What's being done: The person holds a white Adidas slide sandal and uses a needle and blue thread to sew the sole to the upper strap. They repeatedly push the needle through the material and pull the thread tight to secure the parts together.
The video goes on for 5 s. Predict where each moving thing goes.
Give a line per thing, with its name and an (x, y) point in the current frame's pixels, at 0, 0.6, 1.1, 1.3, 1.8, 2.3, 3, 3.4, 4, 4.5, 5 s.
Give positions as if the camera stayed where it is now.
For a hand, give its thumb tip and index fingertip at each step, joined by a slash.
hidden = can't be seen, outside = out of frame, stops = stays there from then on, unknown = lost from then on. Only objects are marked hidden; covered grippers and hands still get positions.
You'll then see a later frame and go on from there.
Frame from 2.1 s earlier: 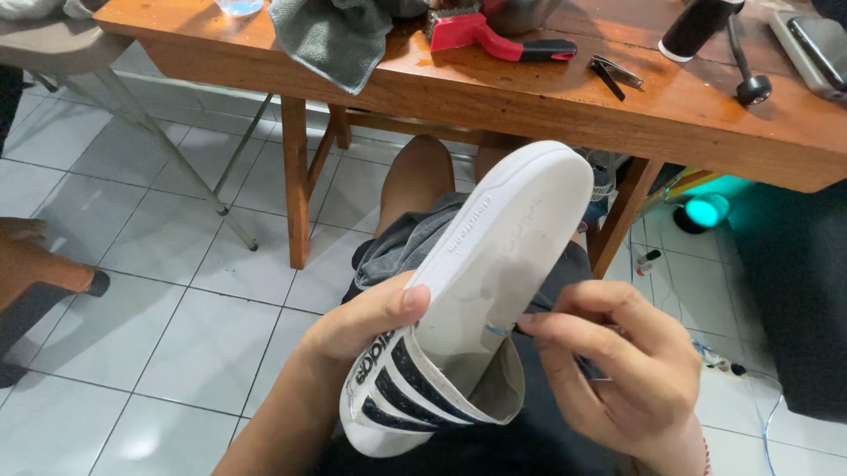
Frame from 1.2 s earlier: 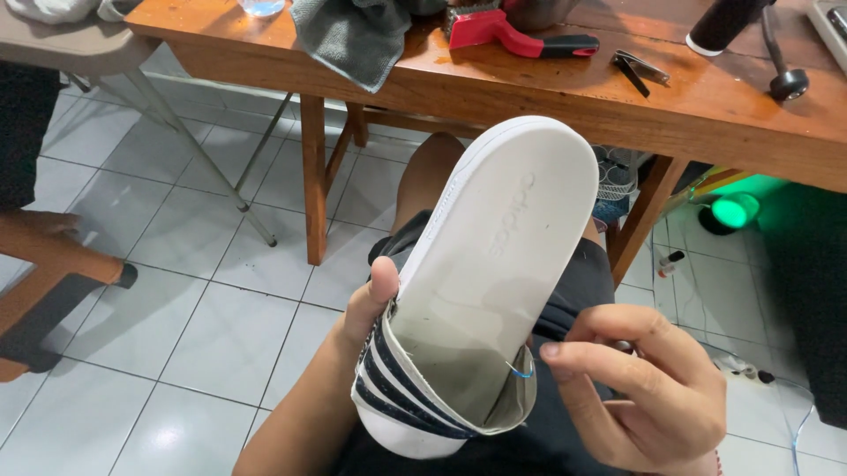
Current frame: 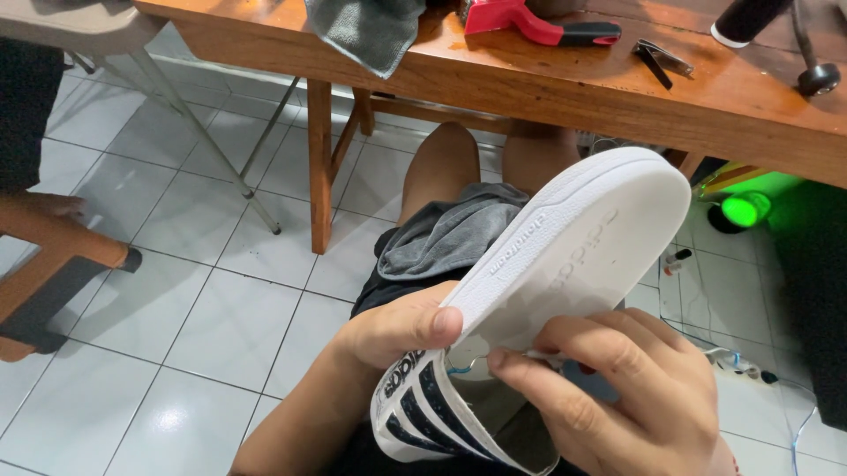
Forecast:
hooked needle tool with blue tip: (484, 357) (485, 354) (488, 352) (490, 350) (489, 352) (492, 353) (489, 352) (490, 353) (489, 354) (494, 339) (491, 353)
left hand: (460, 320)/(554, 317) (463, 317)/(552, 322) (464, 318)/(549, 324) (465, 319)/(541, 332) (466, 318)/(550, 324) (465, 311)/(552, 317) (467, 313)/(553, 319) (467, 314)/(553, 319) (466, 315)/(559, 306) (470, 312)/(549, 315) (469, 314)/(553, 319)
right hand: (543, 354)/(499, 362) (537, 352)/(497, 356) (551, 350)/(499, 356) (552, 348)/(503, 355) (552, 354)/(503, 357) (558, 349)/(507, 356) (555, 353)/(502, 355) (556, 351)/(502, 357) (553, 353)/(503, 357) (549, 334)/(505, 344) (554, 353)/(504, 359)

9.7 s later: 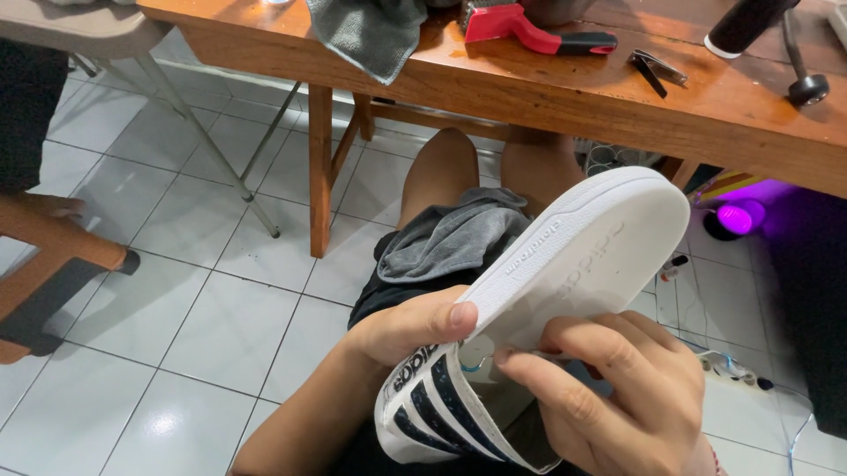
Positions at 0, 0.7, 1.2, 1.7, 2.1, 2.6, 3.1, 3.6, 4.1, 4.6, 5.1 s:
hooked needle tool with blue tip: (491, 356) (489, 343) (489, 340) (491, 342) (491, 340) (494, 340) (492, 339) (501, 333) (491, 342) stops
left hand: (473, 312)/(552, 312) (467, 301)/(552, 297) (466, 297)/(541, 308) stops
right hand: (551, 356)/(507, 361) (553, 345)/(503, 351) (558, 346)/(504, 348) (559, 350)/(505, 348) (557, 343)/(506, 346) (558, 339)/(508, 346) (559, 339)/(508, 347) (567, 329)/(510, 337) (559, 343)/(509, 350) (561, 341)/(509, 352) (560, 333)/(507, 345)

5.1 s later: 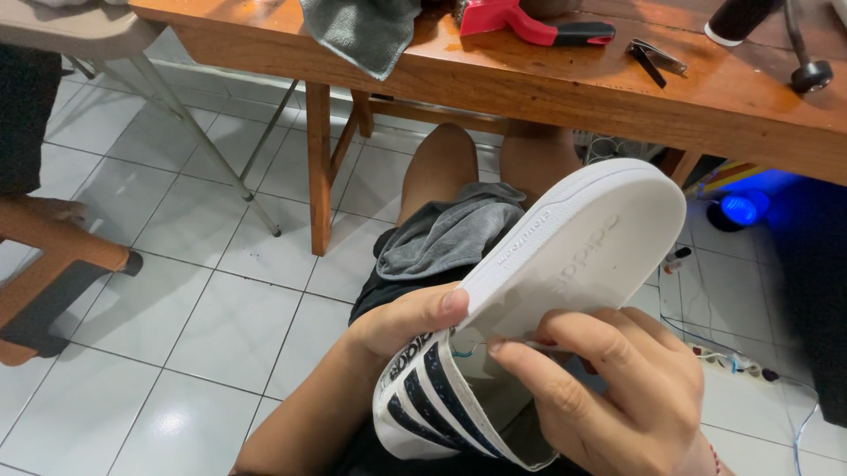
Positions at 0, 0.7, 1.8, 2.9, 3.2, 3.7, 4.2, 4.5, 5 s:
right hand: (553, 337)/(500, 349) (551, 341)/(502, 349) (551, 345)/(502, 353) (540, 343)/(503, 351) (549, 330)/(504, 341) (544, 340)/(504, 349) (542, 344)/(505, 347) (554, 345)/(507, 346) (545, 352)/(505, 344)

